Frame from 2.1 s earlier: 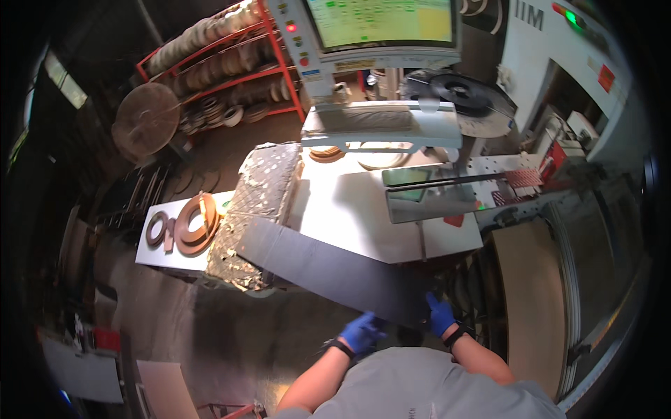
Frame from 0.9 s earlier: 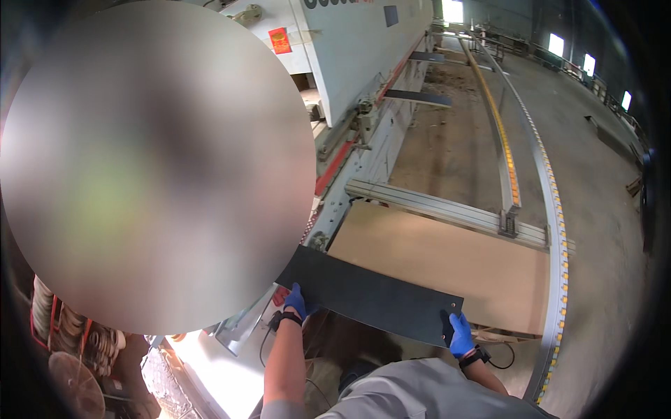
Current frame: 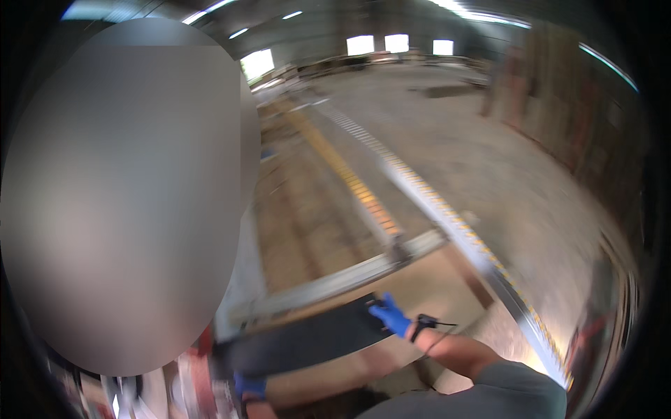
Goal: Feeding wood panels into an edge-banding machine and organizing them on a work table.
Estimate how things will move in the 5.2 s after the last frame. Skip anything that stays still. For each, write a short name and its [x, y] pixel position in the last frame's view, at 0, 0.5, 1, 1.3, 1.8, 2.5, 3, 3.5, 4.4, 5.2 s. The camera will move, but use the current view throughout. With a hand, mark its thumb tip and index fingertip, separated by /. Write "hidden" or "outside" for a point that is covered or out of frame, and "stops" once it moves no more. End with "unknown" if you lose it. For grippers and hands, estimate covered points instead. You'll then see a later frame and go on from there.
narrow black wood panel: [299, 344] [226, 198] [226, 198] [226, 198] [226, 198] [226, 198] [226, 198] [226, 198] [226, 198] hidden
left hand: [260, 364]/[254, 357] [308, 350]/[295, 350] [475, 333]/[483, 324] [503, 343]/[502, 335] [524, 364]/[506, 364] [547, 379]/[540, 395] [504, 230]/[497, 231] [448, 198]/[441, 200] [382, 123]/[380, 126] [348, 108]/[348, 110]
right hand: [377, 305]/[385, 293] [453, 358]/[461, 342] [538, 410]/[535, 406] unknown

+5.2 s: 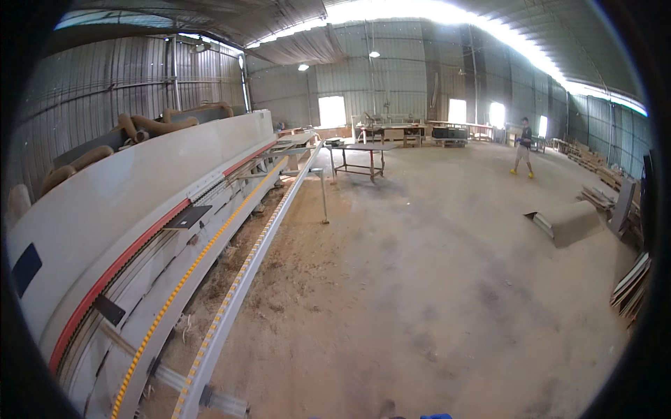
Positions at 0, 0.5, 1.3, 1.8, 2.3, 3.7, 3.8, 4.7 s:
brown-topped work cart with red frame: [359, 148] [359, 148] [359, 148] [359, 148] [359, 148] [375, 153] [374, 154] [375, 146]
left hand: outside [329, 323]/[325, 327] [372, 212]/[370, 215] [355, 197]/[354, 201] [366, 168]/[364, 170] [353, 154]/[354, 157] [353, 154]/[353, 157] [360, 155]/[359, 157]
right hand: [422, 418]/outside [397, 276]/[398, 278] [388, 199]/[389, 203] [378, 179]/[381, 181] [386, 171]/[388, 172] [392, 165]/[394, 165] [390, 166]/[392, 167] [394, 164]/[397, 164]

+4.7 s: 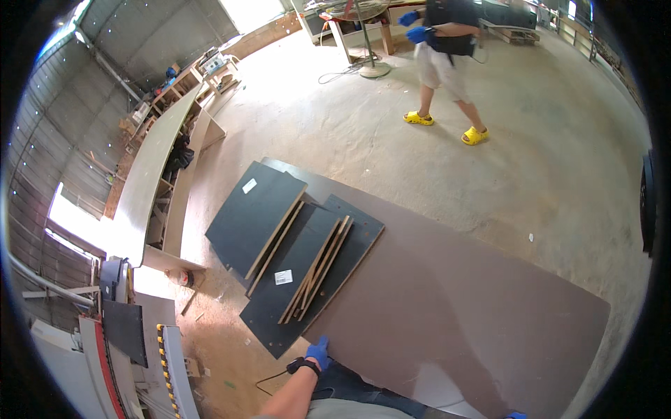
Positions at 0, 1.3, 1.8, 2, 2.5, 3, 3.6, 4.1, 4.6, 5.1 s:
long wide black wood panel: [125, 331] [125, 331] [159, 312] [159, 312] [169, 286] [198, 263] [272, 301] [431, 257] [456, 314] [460, 307]
brown-topped work cart with red frame: [425, 299] [481, 200] stops
left hand: [334, 340]/[330, 337] [175, 313]/[173, 312] [167, 366]/[167, 365] [162, 364]/[162, 364] [142, 316]/[146, 308] [154, 303]/[160, 294] [226, 243]/[225, 245] [324, 236]/[351, 236] [403, 292]/[405, 287] [402, 301]/[405, 295]
right hand: [506, 398]/[517, 394] [256, 278]/[265, 261] [169, 311]/[170, 315] [168, 302]/[170, 306] [172, 259]/[169, 256] [255, 224]/[258, 208] [552, 283]/[542, 280] [576, 366]/[576, 364] outside outside

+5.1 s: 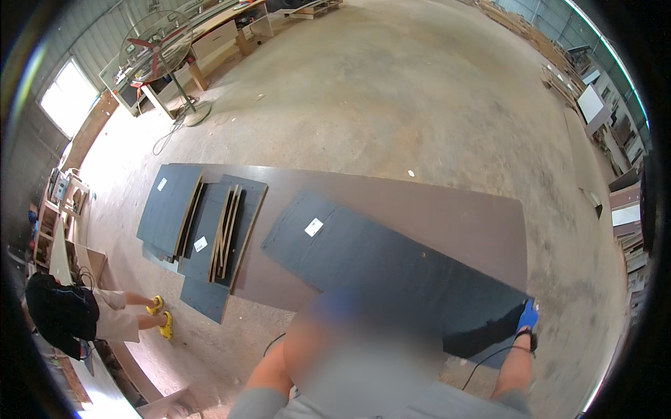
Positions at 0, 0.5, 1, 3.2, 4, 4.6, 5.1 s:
long wide black wood panel: [396, 274] [362, 263] [368, 281] stops
squarish black wood panel: hidden hidden hidden outside outside outside [249, 320]
left hand: [349, 302]/[347, 297] [300, 308]/[306, 309] outside outside outside outside [237, 339]/[243, 338]
right hand: [528, 297]/[527, 302] [363, 306]/[363, 282] [279, 302]/[269, 287] outside [134, 393]/[136, 395] outside outside

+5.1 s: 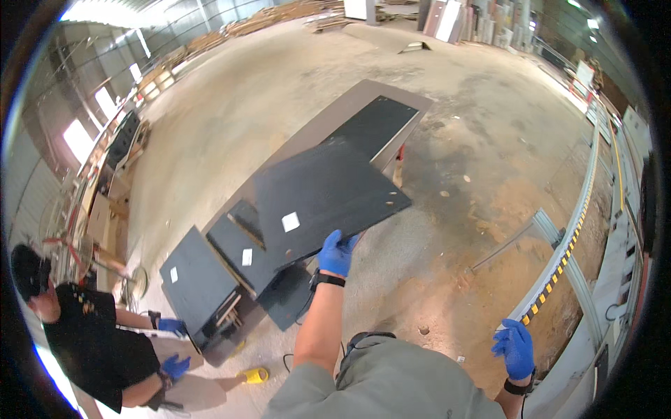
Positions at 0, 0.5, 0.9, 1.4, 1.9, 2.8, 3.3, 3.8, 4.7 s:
squarish black wood panel: [323, 199] [334, 179] hidden hidden hidden hidden hidden hidden hidden
left hand: [337, 232]/[338, 226] [352, 222]/[351, 218] [367, 266]/[369, 264] [392, 283]/[395, 279] [476, 286]/[481, 280] [524, 282]/[527, 270] [530, 290]/[529, 275] [524, 283]/[529, 271] [519, 273]/[527, 267]
right hand: [514, 325]/[506, 320] [522, 361]/[516, 357] [537, 406]/[535, 403] unknown

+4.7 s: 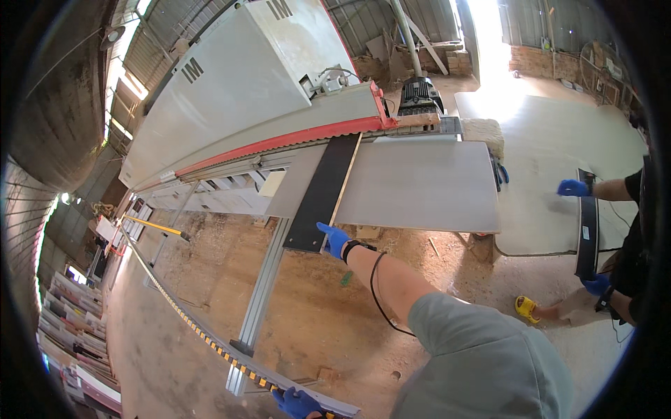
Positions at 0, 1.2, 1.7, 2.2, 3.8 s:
narrow black wood panel: [324, 191] [474, 200] [569, 222] [583, 227] hidden
left hand: [292, 391]/[282, 384] [304, 377]/[299, 373] [301, 366]/[296, 360] [296, 358]/[291, 352] outside
right hand: [317, 222]/[319, 225] [494, 239]/[481, 240] [567, 273]/[566, 271] [570, 267]/[574, 264] [319, 412]/[302, 392]

